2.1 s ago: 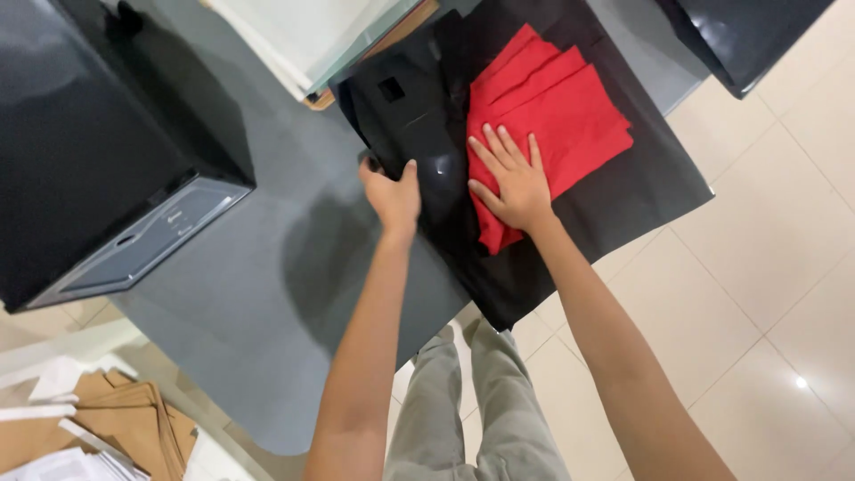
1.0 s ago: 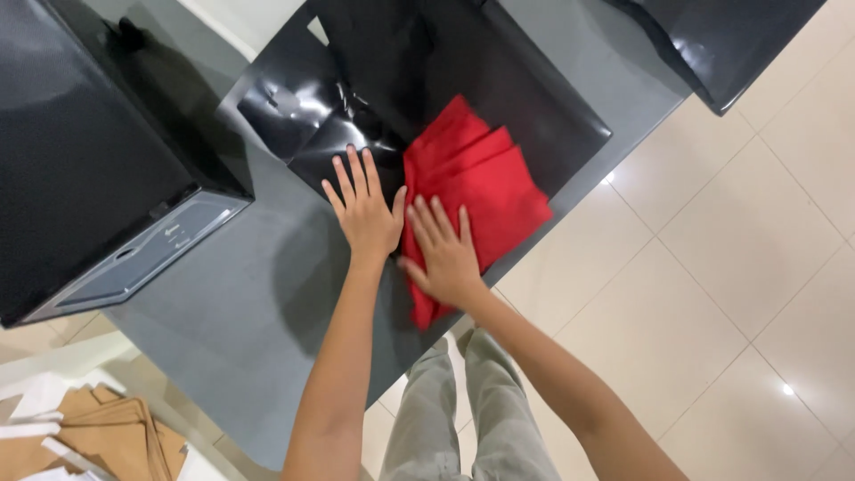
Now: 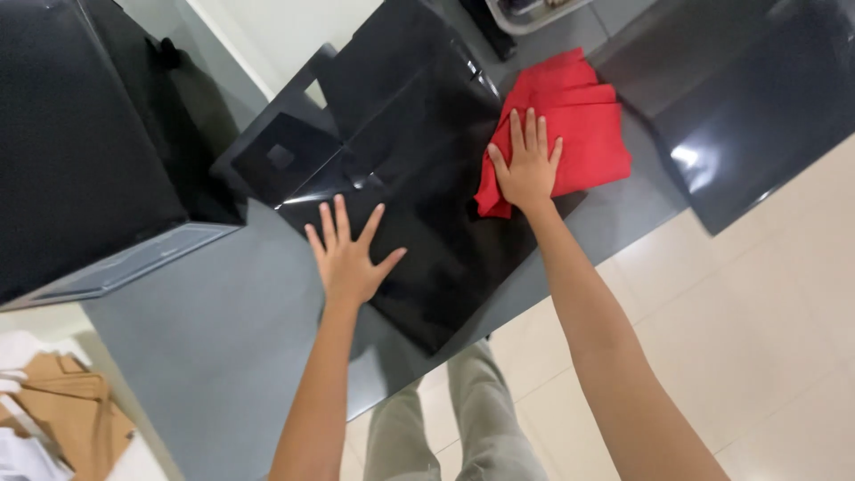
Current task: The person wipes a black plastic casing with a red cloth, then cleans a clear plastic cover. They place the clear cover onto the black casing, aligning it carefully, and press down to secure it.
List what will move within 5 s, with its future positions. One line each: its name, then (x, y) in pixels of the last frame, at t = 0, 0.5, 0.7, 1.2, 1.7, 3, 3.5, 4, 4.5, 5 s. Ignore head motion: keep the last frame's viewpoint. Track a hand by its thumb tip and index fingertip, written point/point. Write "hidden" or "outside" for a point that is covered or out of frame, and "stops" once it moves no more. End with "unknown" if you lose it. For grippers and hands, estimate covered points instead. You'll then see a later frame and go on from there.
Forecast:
black foldable plastic casing: (401, 180) (399, 183) (393, 184) (403, 180) (394, 181) (301, 153) (368, 73) (473, 95) (491, 95) (491, 95)
red cloth: (556, 131) (553, 158) (568, 183) (585, 148) (540, 124) (510, 169) (557, 154) stops
left hand: (404, 249)/(379, 204) (410, 211)/(361, 203) (408, 211)/(358, 200) (416, 207)/(363, 195) (413, 206)/(366, 194) (179, 168)/(216, 195) (199, 116)/(255, 118) (453, 80)/(436, 63) (601, 34)/(599, 25) (614, 43)/(612, 37)
right hand: (489, 147)/(516, 109) (489, 195)/(505, 152) (503, 229)/(509, 186) (524, 153)/(545, 121) (489, 126)/(501, 103) (501, 142)/(516, 117) (524, 49)/(499, 42) (550, 61)/(563, 48) (676, 25)/(668, 20) (647, 10)/outside

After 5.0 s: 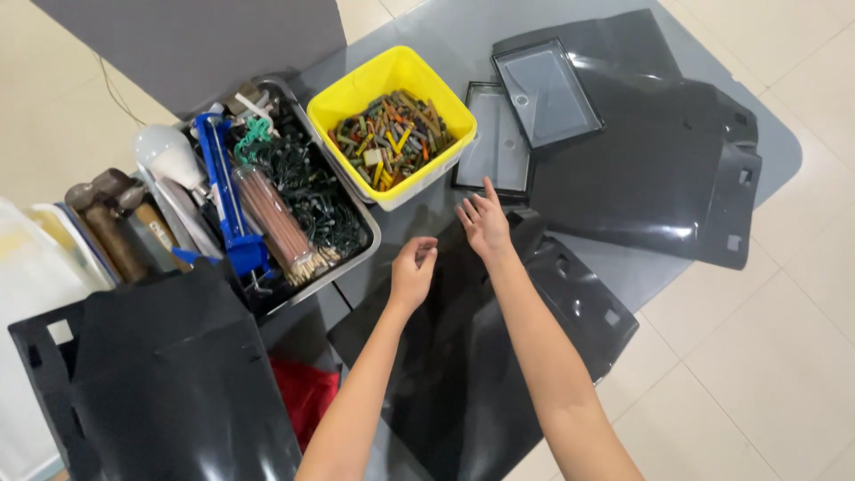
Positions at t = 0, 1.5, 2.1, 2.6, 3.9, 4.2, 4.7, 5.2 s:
red cloth: (305, 398) (305, 398) (305, 398) (404, 312) (337, 305) (331, 303) (346, 292) (329, 308)
clear plastic cover with black frame: (548, 94) (483, 255) (284, 325) (295, 346) (361, 327) (378, 338) (357, 330) (278, 290)
left hand: (433, 250)/(434, 242) (419, 308)/(408, 280) (279, 347)/(275, 316) (259, 360)/(278, 339) (324, 346)/(318, 309) (341, 349)/(333, 308) (314, 356)/(315, 309) (238, 328)/(228, 291)
right hand: (477, 199)/(486, 179) (509, 281)/(508, 268) (430, 302)/(423, 284) (417, 316)/(413, 303) (328, 312)/(329, 270) (317, 313)/(303, 275) (355, 285)/(355, 245) (328, 338)/(322, 298)

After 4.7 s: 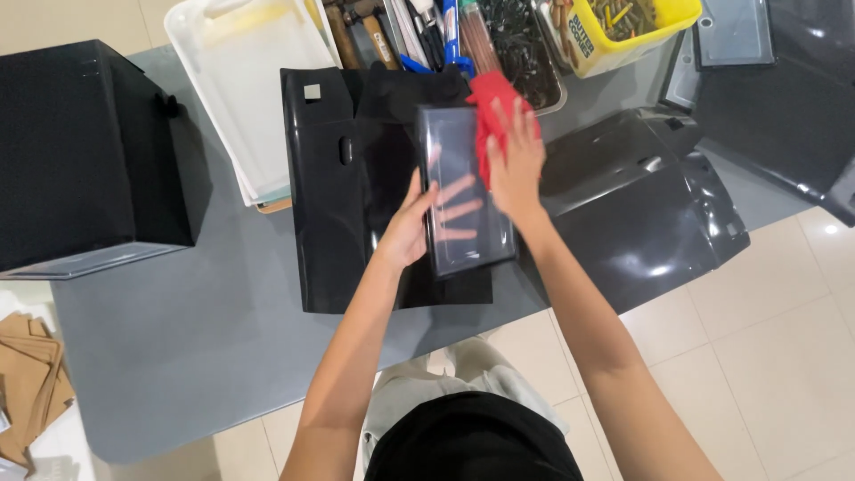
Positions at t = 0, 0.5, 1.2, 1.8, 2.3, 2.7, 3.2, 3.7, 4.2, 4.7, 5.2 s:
black foldable plastic casing: (387, 190) (387, 190) (387, 190) (387, 190) (387, 190) (387, 190) (387, 190) (387, 190) (387, 190) (387, 190) (357, 208)
red cloth: (502, 123) (471, 142) (498, 112) (476, 149) (443, 149) (483, 132) (498, 142) (532, 143) (575, 162) (629, 132) (575, 185)
clear plastic cover with black frame: (466, 190) (414, 128) (439, 144) (484, 171) (453, 137) (469, 163) (447, 138) (497, 181) (513, 175) (510, 153) (510, 153)
left hand: (439, 187)/(442, 155) (382, 141)/(375, 112) (361, 104)/(416, 108) (434, 159)/(437, 141) (390, 135)/(410, 119) (428, 153)/(423, 123) (403, 134)/(396, 104) (451, 166)/(438, 139) (454, 163)/(446, 135) (429, 186)/(420, 160) (324, 200)/(286, 182)
right hand: (486, 141)/(496, 106) (441, 188)/(449, 148) (478, 195)/(466, 158) (449, 169)/(463, 124) (429, 217)/(428, 177) (464, 155)/(480, 117) (481, 158)/(492, 142) (487, 136)/(519, 121) (582, 139)/(585, 145) (610, 139)/(637, 114) (439, 173)/(447, 154)

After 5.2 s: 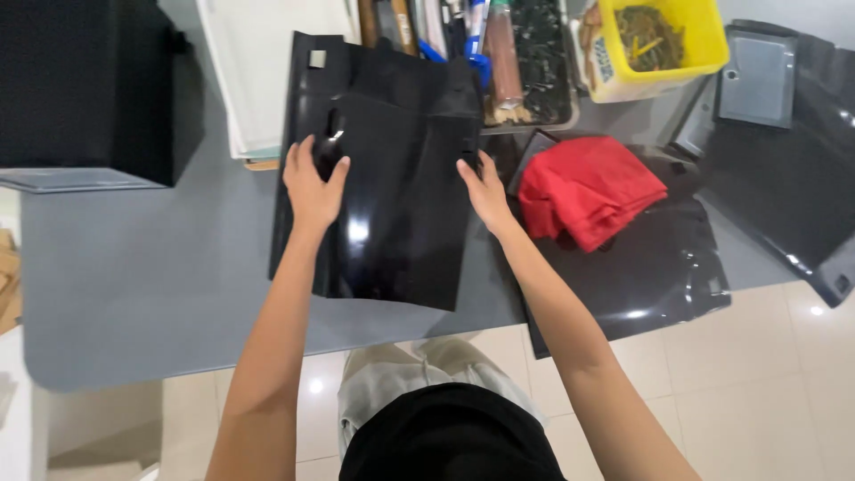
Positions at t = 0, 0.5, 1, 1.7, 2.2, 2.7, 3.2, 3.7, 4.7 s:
black foldable plastic casing: (378, 174) (356, 156) (378, 158) (192, 240) (266, 237) (302, 243) (353, 255) (325, 256) (292, 253)
left hand: (346, 161)/(314, 134) (276, 153)/(288, 153) (343, 118)/(367, 102) (353, 202)/(261, 93) (343, 194)/(309, 115) (336, 178)/(312, 116) (394, 218)/(387, 150) (396, 173)/(375, 104) (362, 141)/(365, 95)
right hand: (463, 163)/(474, 148) (488, 184)/(486, 184) (456, 220)/(501, 168) (452, 182)/(492, 156) (425, 131)/(441, 124) (410, 146)/(426, 119) (430, 165)/(432, 135) (428, 162)/(427, 126) (421, 197)/(440, 187)

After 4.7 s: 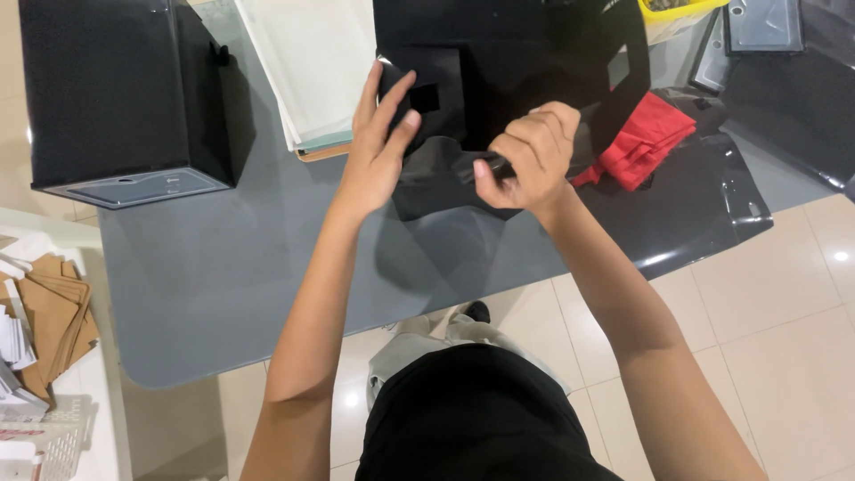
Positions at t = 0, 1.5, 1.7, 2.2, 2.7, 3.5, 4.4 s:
black foldable plastic casing: (494, 110) (493, 112) (482, 111) (474, 102) (482, 102) (473, 102) (485, 101)
left hand: (410, 113)/(406, 71) (396, 107)/(394, 63) (394, 105)/(389, 64) (531, 86)/(515, 47) (539, 97)/(530, 88) (504, 92)/(478, 46) (516, 66)/(510, 51)
right hand: (476, 151)/(495, 136) (463, 104)/(464, 70) (560, 72)/(568, 44) (571, 97)/(611, 34) (573, 106)/(572, 52) (532, 114)/(537, 81) (537, 109)/(552, 86)

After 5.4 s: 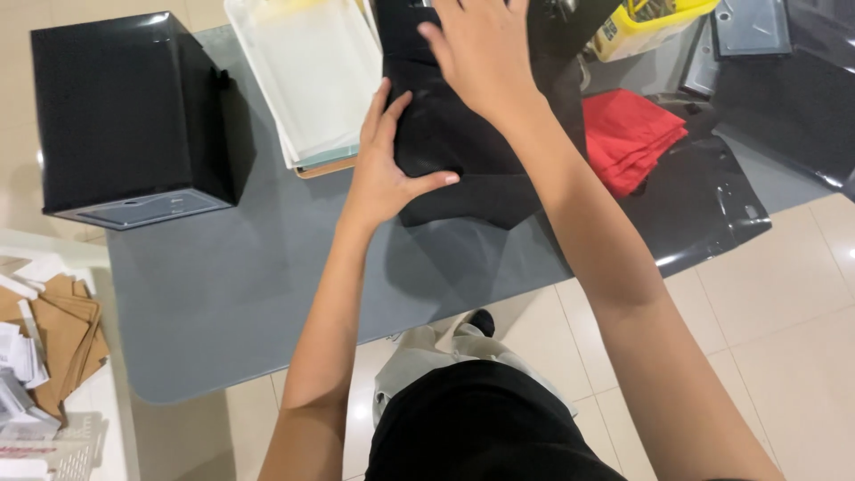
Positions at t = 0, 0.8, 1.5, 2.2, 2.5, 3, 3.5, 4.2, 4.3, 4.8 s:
black foldable plastic casing: (481, 114) (478, 138) (477, 137) (481, 136) (490, 131) (487, 127) (490, 128) (490, 119) (488, 121) (491, 113)
left hand: (454, 176)/(410, 97) (415, 131)/(393, 73) (419, 124)/(419, 101) (425, 121)/(424, 108) (436, 127)/(432, 101) (536, 132)/(537, 83) (532, 110)/(542, 92) (540, 124)/(538, 110) (541, 122)/(547, 107) (548, 107)/(555, 86)

